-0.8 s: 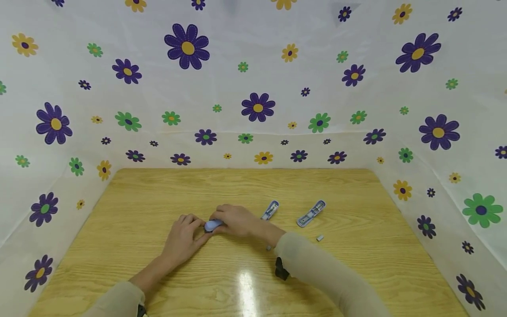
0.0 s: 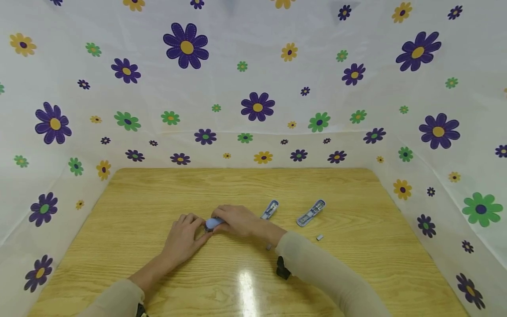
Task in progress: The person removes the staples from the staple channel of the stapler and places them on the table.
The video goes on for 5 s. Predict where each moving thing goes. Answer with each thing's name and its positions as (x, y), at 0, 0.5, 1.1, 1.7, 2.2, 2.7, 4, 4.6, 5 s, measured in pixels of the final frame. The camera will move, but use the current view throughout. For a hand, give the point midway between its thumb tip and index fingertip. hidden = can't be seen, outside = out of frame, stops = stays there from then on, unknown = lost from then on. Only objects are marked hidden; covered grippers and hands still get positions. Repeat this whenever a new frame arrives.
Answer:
small light blue stapler: (214, 225) (215, 224) (220, 221) (221, 219) stops
short strip of silver staples: hidden hidden hidden hidden hidden hidden (212, 225) (218, 218) (224, 234)
right hand: (215, 224) (220, 219) (229, 214) (231, 210) (231, 208) (226, 213) (216, 220) (221, 217) (226, 228)

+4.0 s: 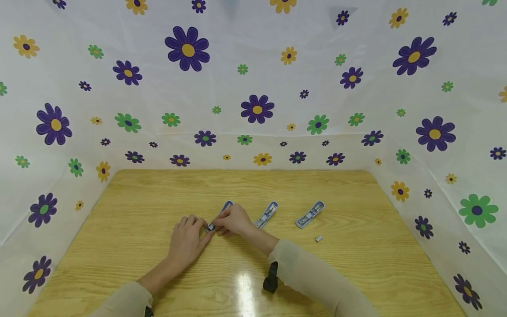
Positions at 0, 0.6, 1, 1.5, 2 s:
short strip of silver staples: (212, 226) (218, 220) (224, 236) (218, 257) (216, 259)
right hand: (216, 222) (221, 218) (226, 229) (221, 250) (221, 250)

